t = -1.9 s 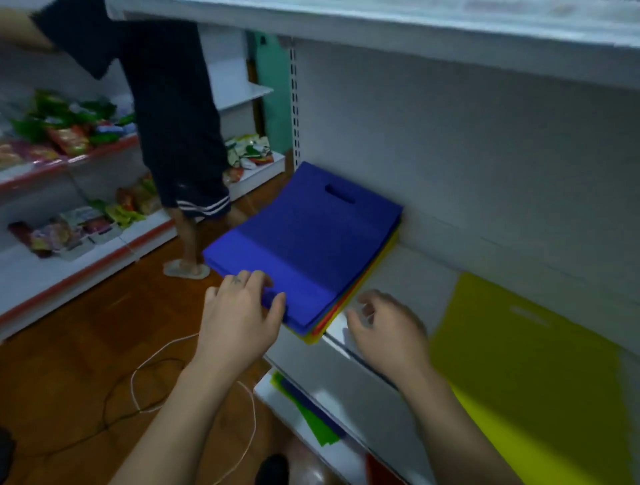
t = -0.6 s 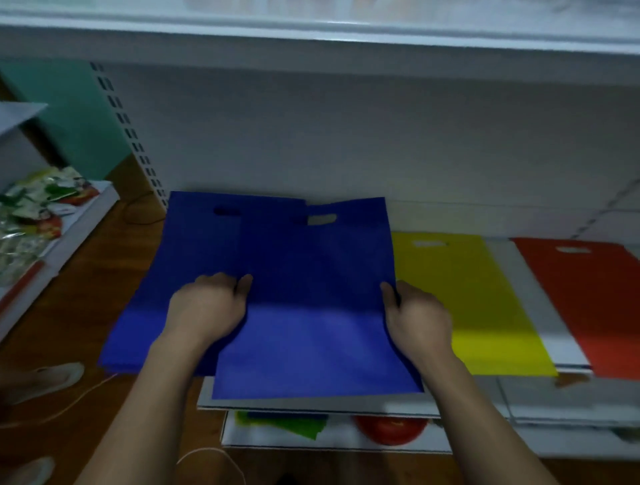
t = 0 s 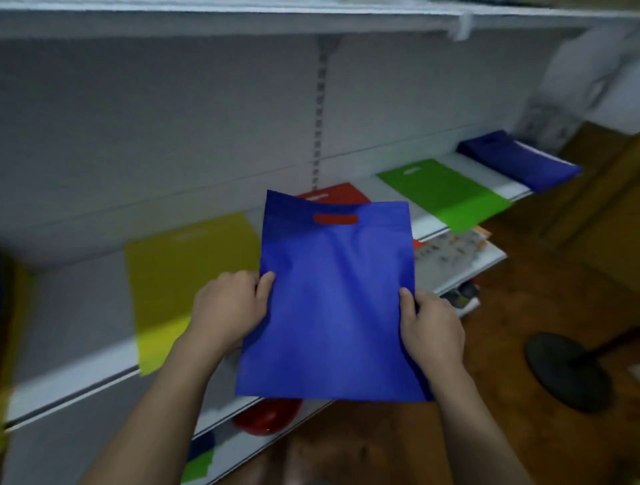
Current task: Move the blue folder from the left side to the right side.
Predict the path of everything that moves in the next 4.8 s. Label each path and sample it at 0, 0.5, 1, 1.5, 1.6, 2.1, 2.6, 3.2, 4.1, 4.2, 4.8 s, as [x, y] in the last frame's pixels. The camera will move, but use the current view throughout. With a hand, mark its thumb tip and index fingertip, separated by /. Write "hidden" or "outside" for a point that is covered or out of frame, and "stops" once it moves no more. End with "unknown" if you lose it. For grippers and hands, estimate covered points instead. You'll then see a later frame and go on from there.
blue bag with cut-out handle: [337, 300] [536, 325] [608, 248] [594, 196] [584, 184] [542, 159] [529, 165] [523, 163] [524, 157] stops
left hand: [271, 268]/[249, 300] [468, 273]/[439, 288] [553, 208]/[526, 215] [545, 175]/[525, 188] [539, 168]/[520, 182] [510, 161]/[504, 176] [510, 167]/[497, 180] [509, 170]/[504, 180] [487, 217]/[473, 234] [477, 245]/[468, 263] [397, 399]/[388, 425]
right hand: [404, 287]/[406, 309] [626, 356]/[621, 390] outside outside [634, 187]/[634, 205] [565, 142]/[565, 153] [540, 150]/[541, 154] [534, 150]/[536, 153] [492, 201]/[472, 194] [488, 223]/[461, 217] [387, 340]/[357, 329]

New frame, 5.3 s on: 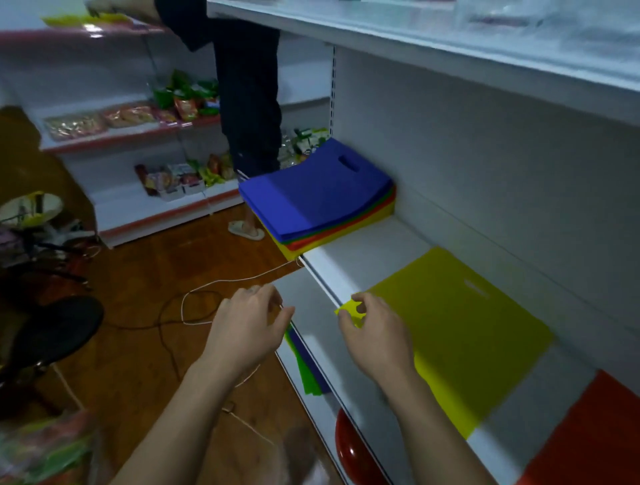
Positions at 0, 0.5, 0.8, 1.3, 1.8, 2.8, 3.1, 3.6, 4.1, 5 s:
blue bag with cut-out handle: [315, 190] [315, 190] [311, 193] [319, 203] [330, 225] outside hidden hidden hidden hidden
left hand: [296, 302]/[282, 301] [273, 189]/[263, 192] [278, 176]/[268, 174] [299, 186]/[285, 185] [308, 185]/[294, 193] outside unknown
right hand: [344, 307]/[352, 294] [315, 205]/[332, 235] [327, 208]/[330, 230] [345, 215]/[341, 234] [371, 241]/[365, 265] unknown

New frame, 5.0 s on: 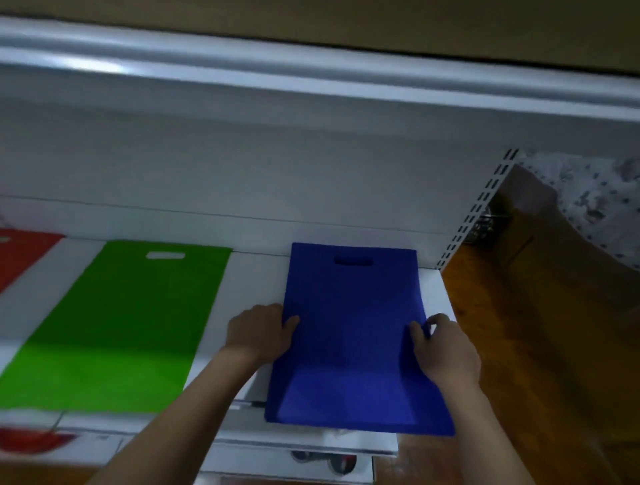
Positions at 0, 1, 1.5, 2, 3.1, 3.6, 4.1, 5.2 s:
blue bag with cut-out handle: [354, 335] hidden hidden hidden hidden hidden hidden [310, 309]
left hand: [296, 312]/[277, 320] outside outside outside outside outside outside outside
right hand: [411, 319]/[428, 322] outside outside outside outside outside outside unknown

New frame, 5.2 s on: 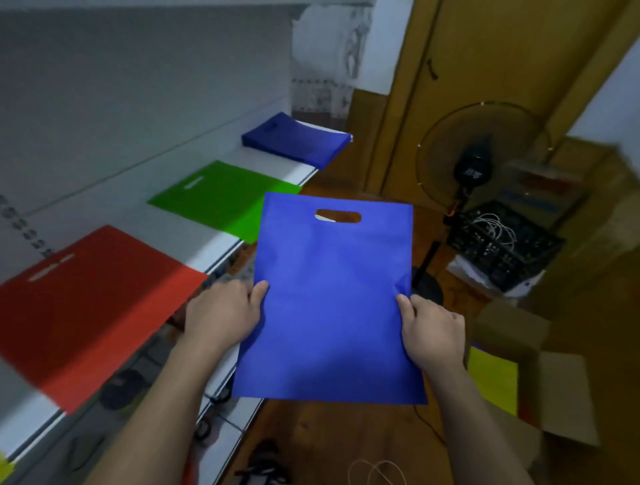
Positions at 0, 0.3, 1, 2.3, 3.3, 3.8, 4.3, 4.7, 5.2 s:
blue bag with cut-out handle: [333, 298] [357, 232] [338, 147] [307, 132] hidden hidden hidden hidden hidden
left hand: [267, 277]/[250, 296] [305, 218]/[289, 233] [302, 150]/[293, 165] [285, 143]/[282, 157] [221, 399]/[210, 434] outside unknown
right hand: [404, 293]/[410, 322] [415, 237]/[421, 260] [370, 143]/[374, 155] [306, 124]/[310, 121] [214, 307]/[175, 303] outside unknown

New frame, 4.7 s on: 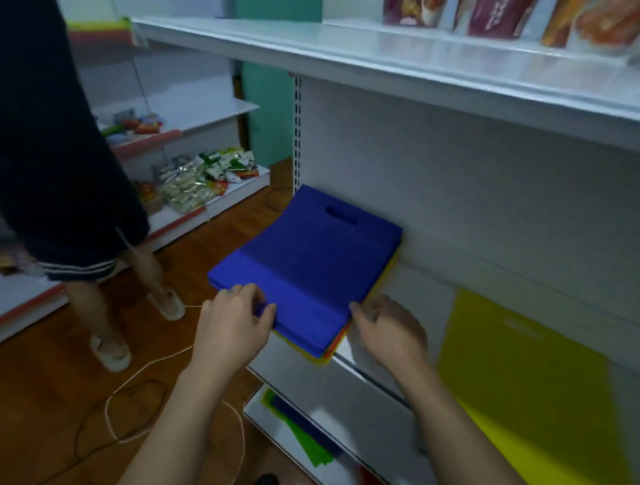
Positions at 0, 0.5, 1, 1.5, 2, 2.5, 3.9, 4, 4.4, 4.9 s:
blue bag with cut-out handle: [310, 262] [321, 271] [321, 270] [367, 295] outside hidden hidden hidden hidden hidden
left hand: [275, 302]/[263, 304] [272, 250]/[250, 248] [290, 249]/[271, 256] [320, 254]/[294, 266] outside/[530, 475] unknown
right hand: [353, 302]/[373, 310] [363, 291]/[369, 311] [371, 291]/[374, 320] [431, 325]/[431, 359] outside unknown

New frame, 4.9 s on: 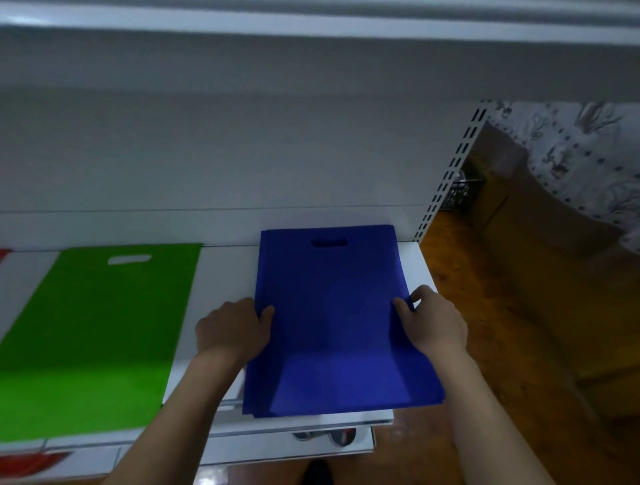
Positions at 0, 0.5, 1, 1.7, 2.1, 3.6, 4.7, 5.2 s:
blue bag with cut-out handle: [337, 320] [337, 316] [351, 309] stops
left hand: [270, 300]/[250, 315] [268, 296]/[258, 310] [127, 349]/[114, 359] outside outside outside outside outside
right hand: [397, 293]/[411, 296] [392, 297]/[407, 304] [191, 320]/[216, 283] outside outside outside outside outside

